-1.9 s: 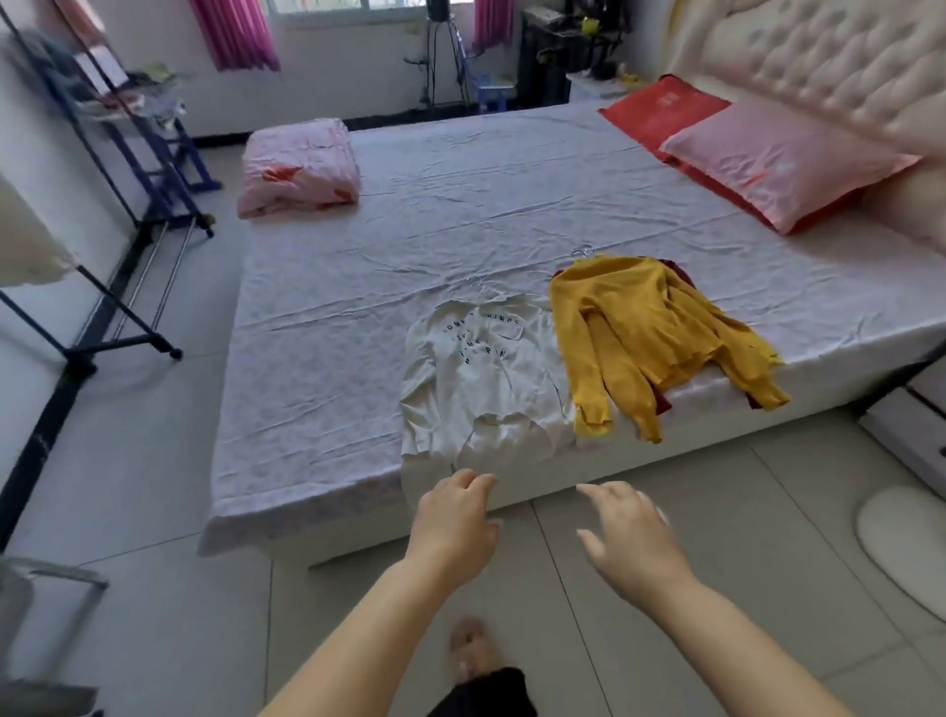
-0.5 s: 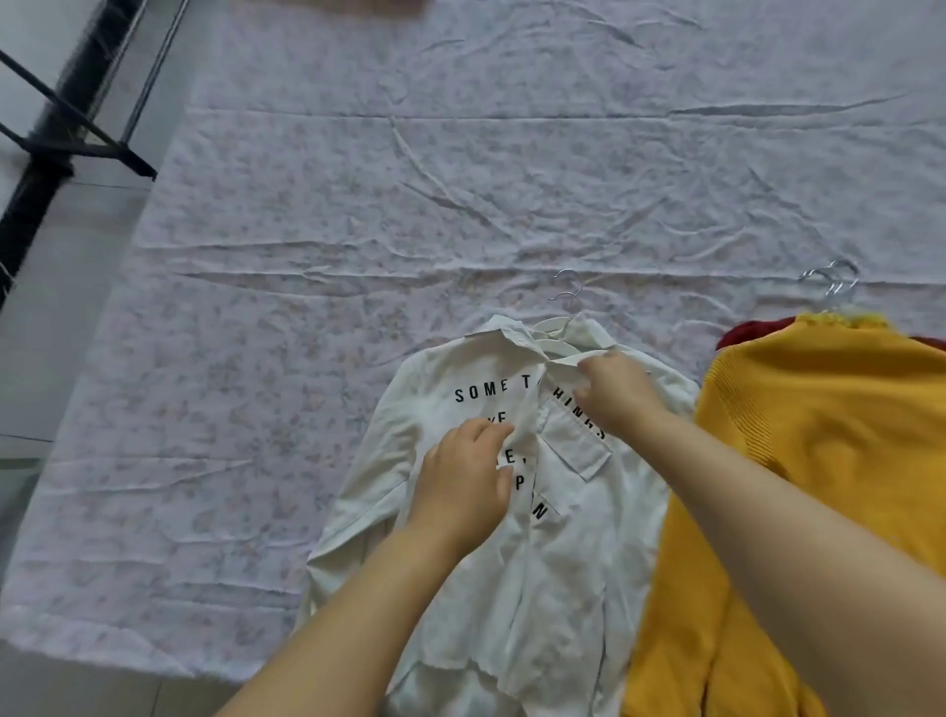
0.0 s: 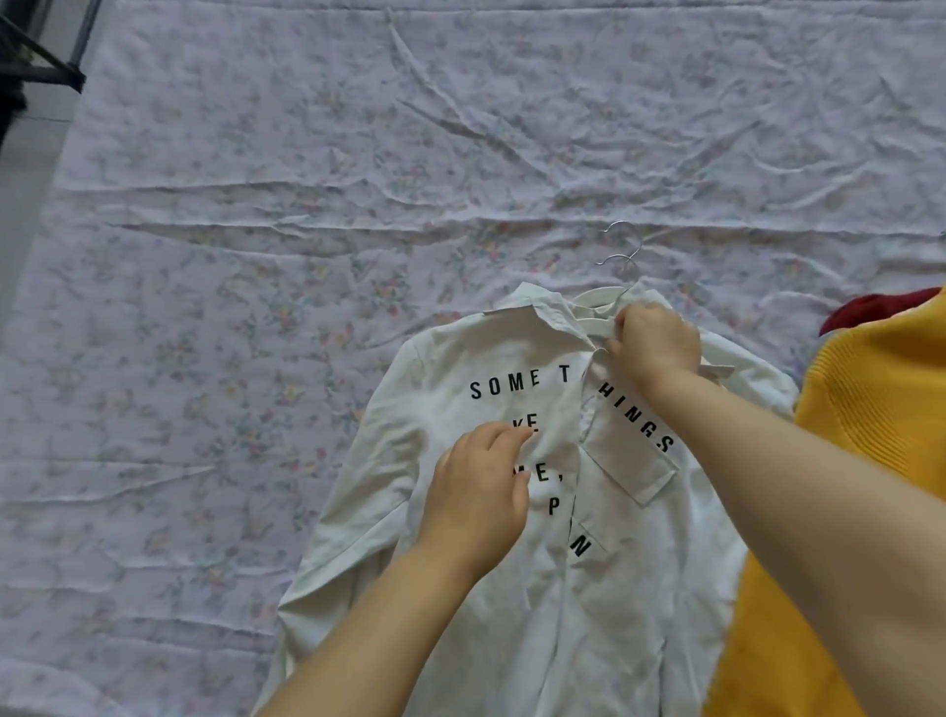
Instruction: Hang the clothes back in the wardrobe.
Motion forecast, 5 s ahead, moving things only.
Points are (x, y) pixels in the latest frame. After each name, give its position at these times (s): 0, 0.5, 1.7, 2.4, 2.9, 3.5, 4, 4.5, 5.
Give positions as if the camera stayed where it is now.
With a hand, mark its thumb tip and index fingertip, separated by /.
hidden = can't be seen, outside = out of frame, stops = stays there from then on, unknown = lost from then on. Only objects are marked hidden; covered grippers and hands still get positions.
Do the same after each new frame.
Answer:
white shirt with black lettering: (559, 517) (562, 559) hidden hidden hidden hidden hidden hidden hidden
left hand: (523, 459)/(531, 413) (501, 466)/(508, 381) unknown
right hand: (614, 328)/(624, 323) (647, 370)/(658, 363) unknown

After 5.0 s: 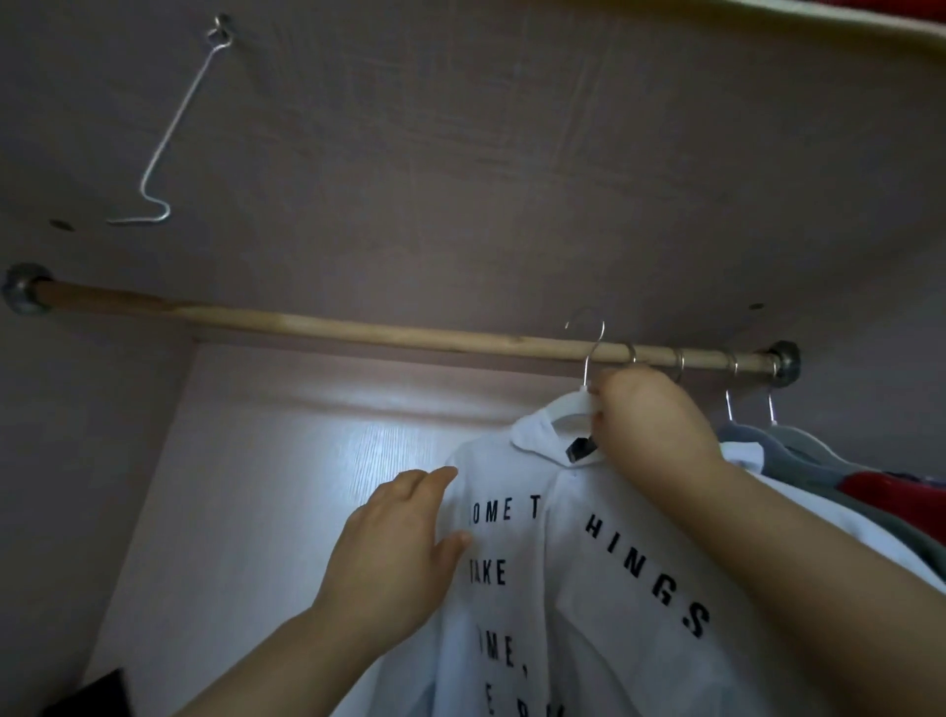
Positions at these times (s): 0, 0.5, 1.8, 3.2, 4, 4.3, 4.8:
white shirt with black lettering: (569, 614) (531, 641) hidden hidden hidden hidden hidden
left hand: (475, 506)/(458, 433) (452, 507)/(436, 432) unknown
right hand: (613, 414)/(601, 410) (591, 444)/(572, 435) unknown

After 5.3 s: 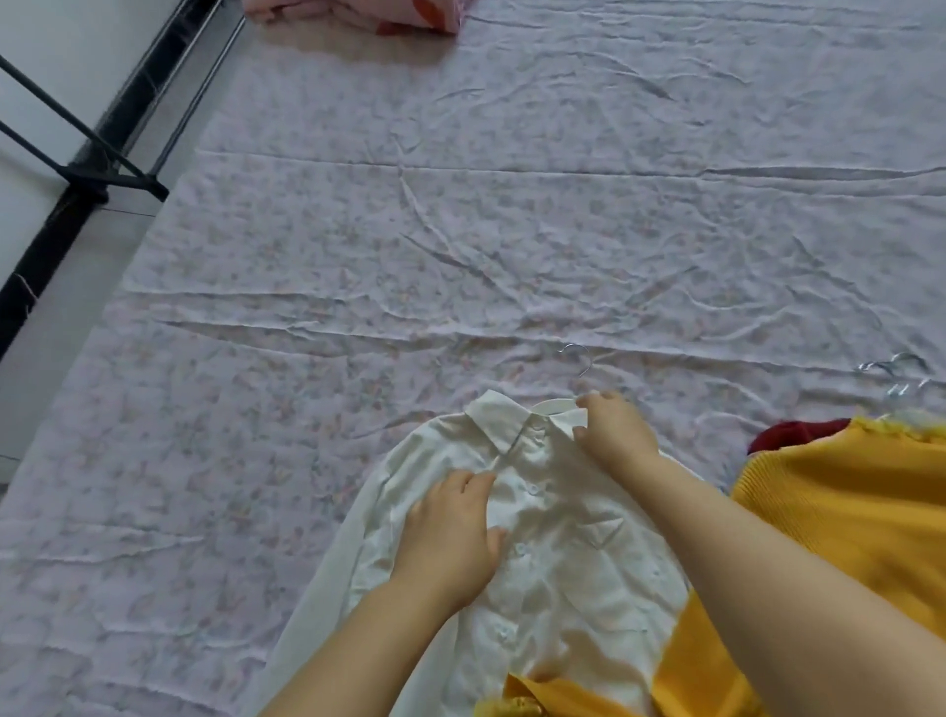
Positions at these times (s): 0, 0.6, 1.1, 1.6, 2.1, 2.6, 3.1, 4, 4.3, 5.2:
plain white collared shirt: (532, 569) (518, 579) outside hidden hidden hidden hidden hidden hidden hidden
left hand: (507, 508)/(494, 453) (478, 519)/(467, 469) (373, 632)/(348, 507) unknown
right hand: (582, 423)/(579, 402) (563, 382)/(583, 362) (495, 569)/(499, 580) unknown

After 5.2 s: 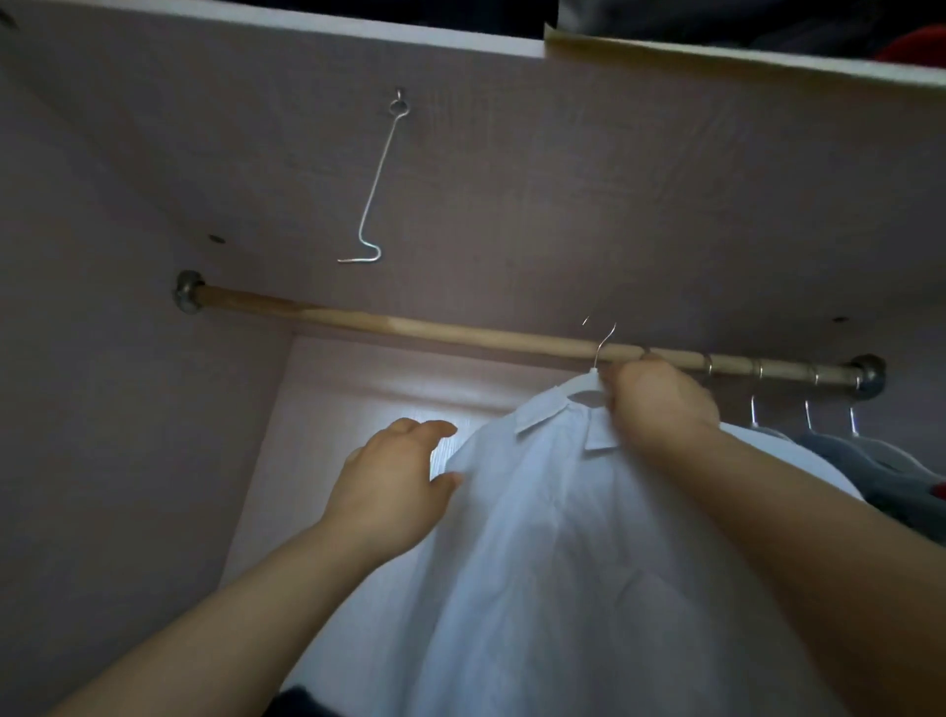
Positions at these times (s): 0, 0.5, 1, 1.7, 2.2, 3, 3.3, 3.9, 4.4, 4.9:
plain white collared shirt: (576, 577) (586, 602) outside outside hidden hidden hidden hidden hidden hidden
left hand: (460, 458)/(456, 407) (477, 488)/(477, 435) (380, 605)/(386, 524) unknown
right hand: (630, 387)/(611, 377) (612, 438)/(596, 420) (516, 595)/(510, 520) unknown

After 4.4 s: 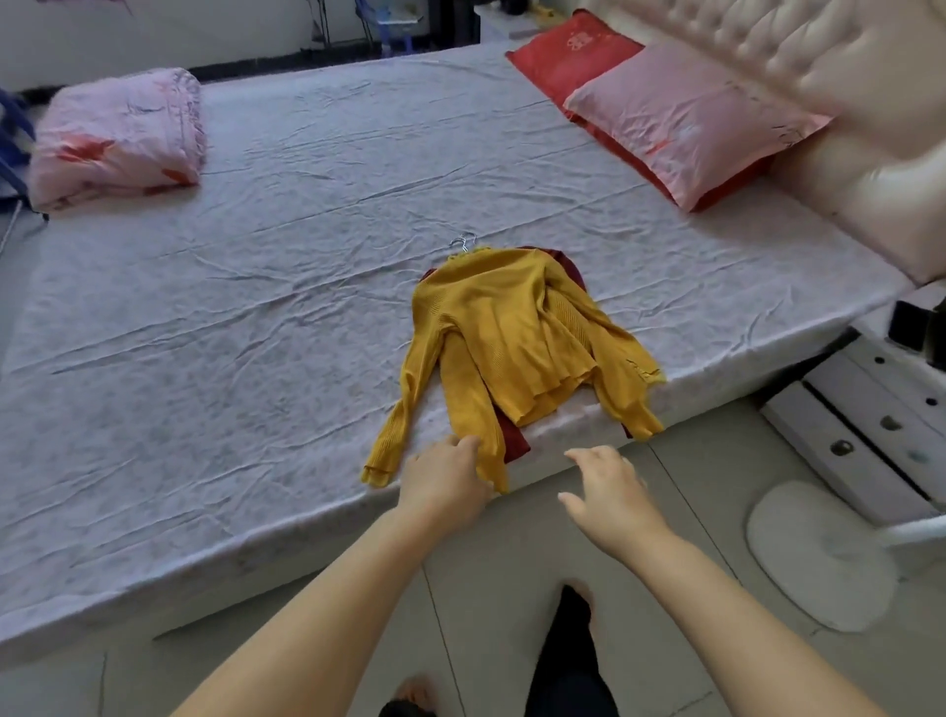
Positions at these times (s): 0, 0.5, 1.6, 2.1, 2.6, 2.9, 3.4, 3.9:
yellow ribbed sweater with frilled collar: (510, 328) (510, 328) (510, 328) (512, 335) (506, 312) (500, 276) (453, 217) (115, 484)
left hand: (490, 468)/(484, 432) (532, 352)/(510, 331) (478, 247)/(460, 241) (463, 261)/(447, 256) (461, 256)/(446, 250) (444, 211)/(428, 199) (389, 130)/(372, 154) outside
right hand: (557, 483)/(565, 442) (578, 343)/(571, 319) (492, 234)/(489, 229) (467, 246)/(469, 250) (457, 228)/(460, 228) (455, 187)/(461, 179) (388, 96)/(392, 82) outside

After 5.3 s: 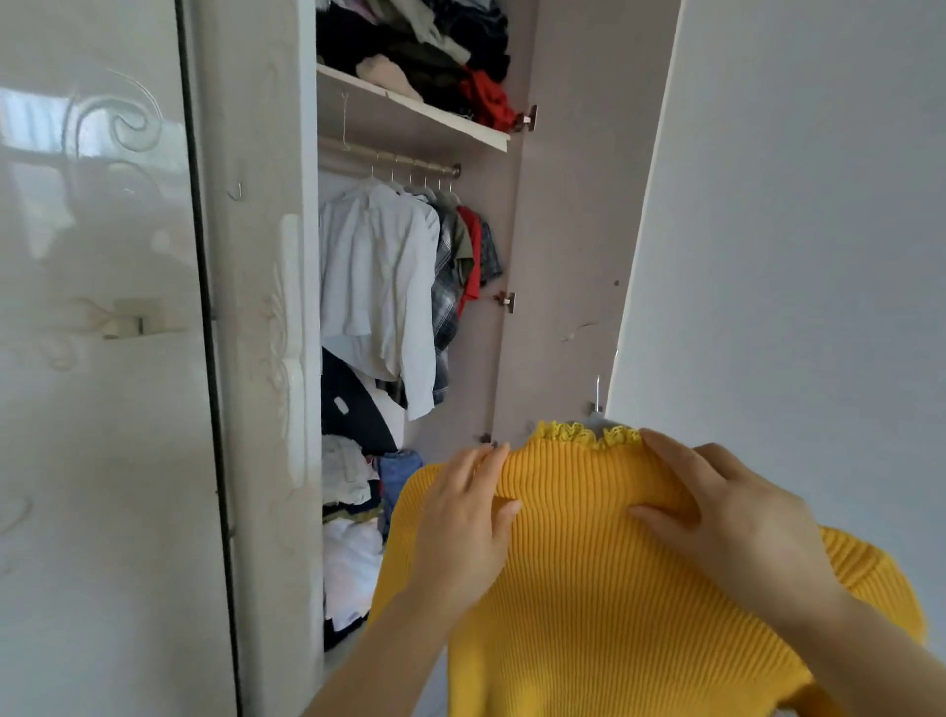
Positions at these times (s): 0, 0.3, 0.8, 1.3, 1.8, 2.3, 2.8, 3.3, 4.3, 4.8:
yellow ribbed sweater with frilled collar: (591, 599) (542, 482) (473, 387) (404, 312) (370, 240) (355, 234) (366, 243) (384, 266) hidden hidden
left hand: (517, 495)/(501, 438) (486, 412)/(475, 375) (440, 337)/(424, 318) (380, 276)/(364, 261) (349, 216)/(334, 195) (335, 212)/(325, 189) (335, 224)/(323, 201) (313, 315)/(295, 296) (443, 609)/(433, 642) outside
right hand: (636, 519)/(653, 443) (561, 420)/(569, 372) (481, 339)/(482, 307) (407, 270)/(407, 242) (371, 195)/(374, 179) (362, 188)/(359, 179) (368, 200)/(364, 183) (333, 315)/(325, 297) (407, 576)/(386, 594) outside

